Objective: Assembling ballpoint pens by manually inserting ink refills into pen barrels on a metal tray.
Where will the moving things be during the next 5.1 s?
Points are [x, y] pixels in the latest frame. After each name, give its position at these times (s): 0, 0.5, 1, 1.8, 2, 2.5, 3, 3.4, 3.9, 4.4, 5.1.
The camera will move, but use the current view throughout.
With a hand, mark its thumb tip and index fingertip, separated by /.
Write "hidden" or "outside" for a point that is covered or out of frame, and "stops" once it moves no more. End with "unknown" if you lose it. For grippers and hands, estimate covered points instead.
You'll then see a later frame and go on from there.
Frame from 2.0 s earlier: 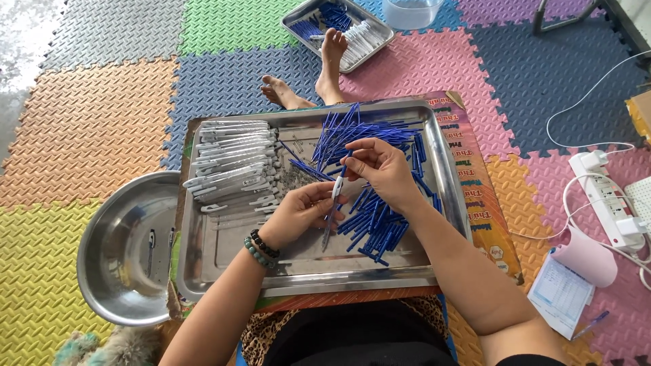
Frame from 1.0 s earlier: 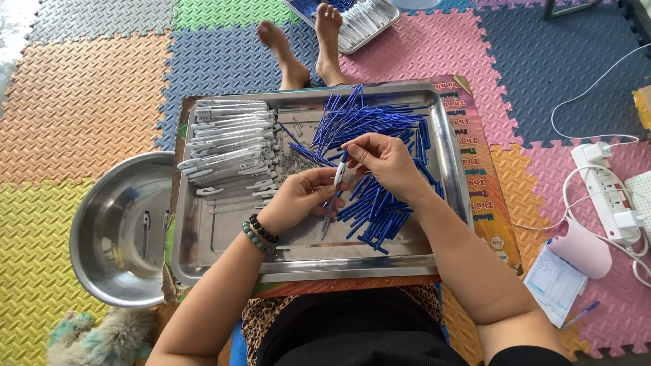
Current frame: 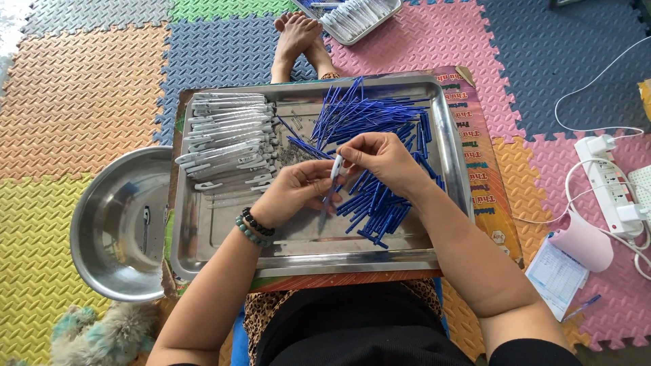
clear pen barrel with white clip: [330, 191] [126, 171] [144, 236] stops
left hand: [335, 184]/[343, 164] [127, 180]/[123, 160] [231, 200]/[235, 194] [334, 183]/[336, 144] [336, 184]/[336, 147] [337, 185]/[337, 151] [338, 184]/[336, 156] [323, 173]/[316, 135] [320, 168]/[316, 137] [329, 178]/[329, 146] [332, 183]/[334, 151]
right hand: [337, 152]/[334, 155] [318, 182]/[321, 187] [315, 191]/[325, 187] [347, 140]/[347, 128] [337, 148]/[339, 139] [338, 148]/[341, 140] [333, 149]/[333, 151] [373, 131]/[374, 130] [383, 162]/[384, 158] [354, 147]/[350, 144] [357, 149]/[352, 147]

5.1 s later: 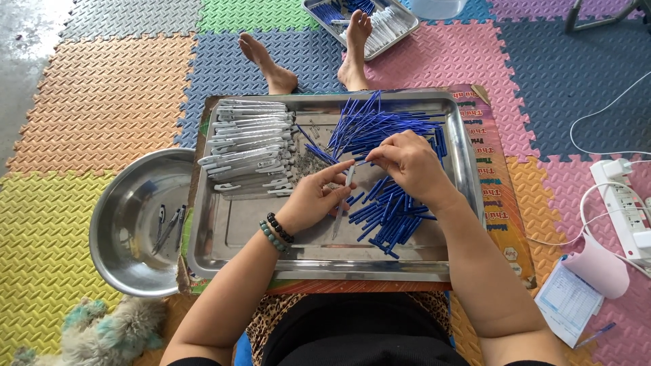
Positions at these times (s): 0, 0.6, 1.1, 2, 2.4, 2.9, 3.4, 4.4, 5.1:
clear pen barrel with white clip: [343, 200] [347, 210] [351, 207] [320, 185] [338, 195] [344, 204] [346, 203] [349, 187] [348, 188]
short blue pen plunger: hidden hidden hidden [348, 166] [359, 159] [368, 157] [364, 158] [371, 150] hidden
left hand: [347, 190]/[351, 160] [352, 204]/[363, 176] [356, 200]/[363, 172] [328, 167]/[329, 141] [343, 187]/[349, 155] [351, 199]/[357, 168] [354, 194]/[359, 173] [348, 191]/[354, 177] [349, 193]/[356, 180]
right hand: [374, 159]/[369, 157] [369, 158]/[362, 156] [370, 152]/[368, 142] [352, 173]/[349, 166] [357, 161]/[356, 158] [360, 165]/[366, 145] [368, 150]/[366, 142] [373, 146]/[369, 145] [371, 151]/[368, 149]

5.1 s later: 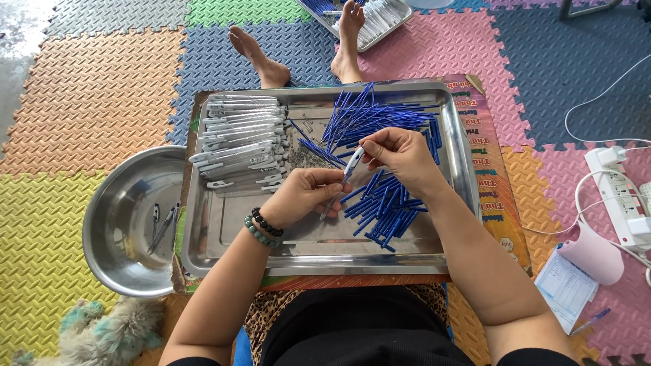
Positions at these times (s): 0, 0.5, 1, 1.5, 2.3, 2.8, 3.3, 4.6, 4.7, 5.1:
clear pen barrel with white clip: [342, 183] [139, 180] hidden hidden hidden hidden hidden hidden hidden hidden
clear pen barrel with white clip: hidden hidden hidden [248, 184] [333, 192] [327, 184] [319, 186] [332, 199] stops
left hand: [343, 188]/[350, 174] [150, 196]/[142, 183] [208, 174]/[213, 167] [263, 195]/[268, 181] [339, 187]/[340, 155] [331, 178]/[331, 144] [319, 166]/[319, 140] [338, 181]/[340, 157] stops
right hand: [364, 144]/[361, 142] [336, 174]/[336, 170] [339, 176]/[340, 174] [344, 161]/[336, 154] [346, 158]/[346, 154] [373, 159]/[373, 153] [367, 160]/[369, 154] [349, 151]/[352, 145] [353, 146]/[356, 140] [348, 160]/[356, 122]

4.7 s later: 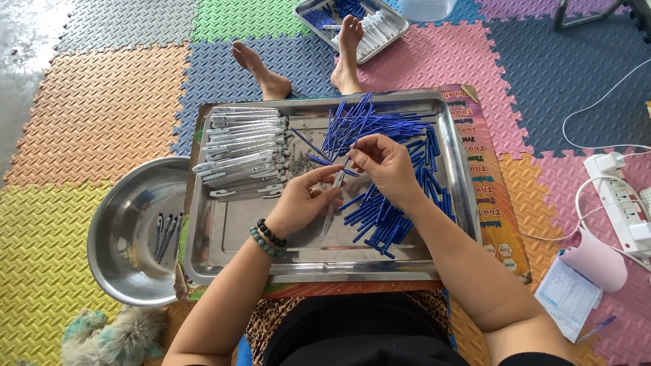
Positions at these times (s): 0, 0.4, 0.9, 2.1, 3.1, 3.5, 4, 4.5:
clear pen barrel with white clip: [332, 205] [334, 207] [335, 208] [331, 201] [336, 207] [335, 205] [339, 191] [344, 194]
short blue pen plunger: hidden hidden hidden [348, 162] [353, 155] [353, 155] [361, 146] [363, 150]
left hand: [337, 188]/[339, 165] [340, 192]/[343, 168] [343, 195]/[347, 171] [337, 184]/[335, 159] [345, 194]/[345, 169] [346, 190]/[346, 172] [346, 199]/[350, 173] [345, 203]/[351, 179]
right hand: [351, 153]/[354, 147] [346, 167]/[354, 130] [363, 147]/[361, 117] [352, 164]/[348, 161] [345, 172]/[347, 137] [346, 164]/[346, 139] [353, 157]/[357, 131] [368, 140]/[364, 135]

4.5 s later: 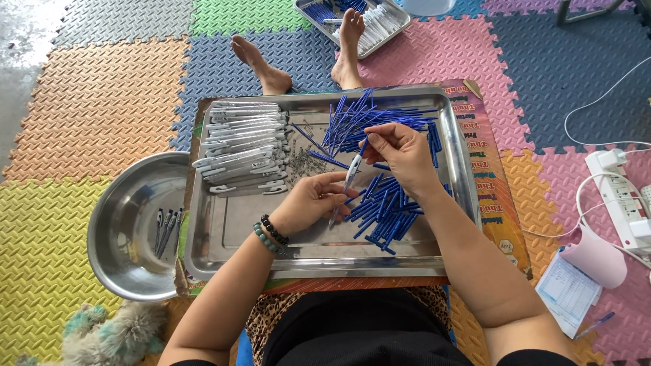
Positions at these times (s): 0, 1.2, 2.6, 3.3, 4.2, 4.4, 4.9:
clear pen barrel with white clip: [345, 189] [345, 190] [130, 211] hidden hidden hidden hidden
clear pen barrel with white clip: hidden hidden hidden [245, 194] [339, 195] stops
left hand: [346, 199]/[352, 174] [346, 199]/[354, 178] [131, 225]/[130, 210] [261, 200]/[256, 195] [340, 195]/[344, 162] [342, 196]/[344, 163] [341, 193]/[341, 157]
right hand: [369, 135]/[365, 130] [362, 152]/[357, 147] [337, 174]/[340, 172] [347, 167]/[338, 159] [348, 156]/[350, 147] [348, 158]/[349, 149] [350, 154]/[346, 154]

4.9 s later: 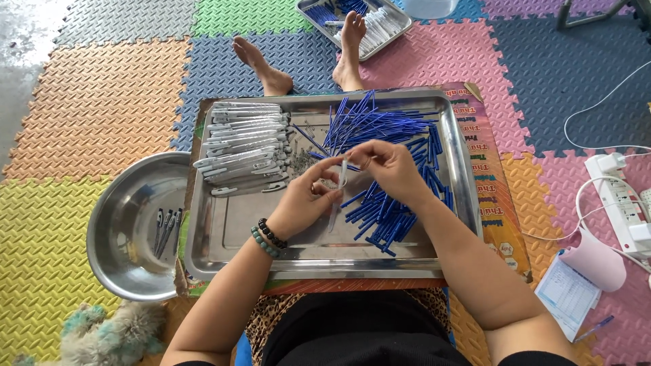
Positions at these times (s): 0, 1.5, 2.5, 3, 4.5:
clear pen barrel with white clip: [338, 194] [349, 202] [352, 193] [338, 191] [347, 198]
thin blue ink refill: hidden [352, 140] [350, 202] [337, 203] [345, 209]
left hand: [341, 193]/[341, 158] [354, 197]/[351, 164] [357, 194]/[360, 154] [341, 187]/[338, 158] [350, 194]/[352, 167]
right hand: [350, 155]/[347, 155] [352, 161]/[351, 155] [368, 147]/[348, 126] [381, 161]/[382, 155] [354, 144]/[354, 134]

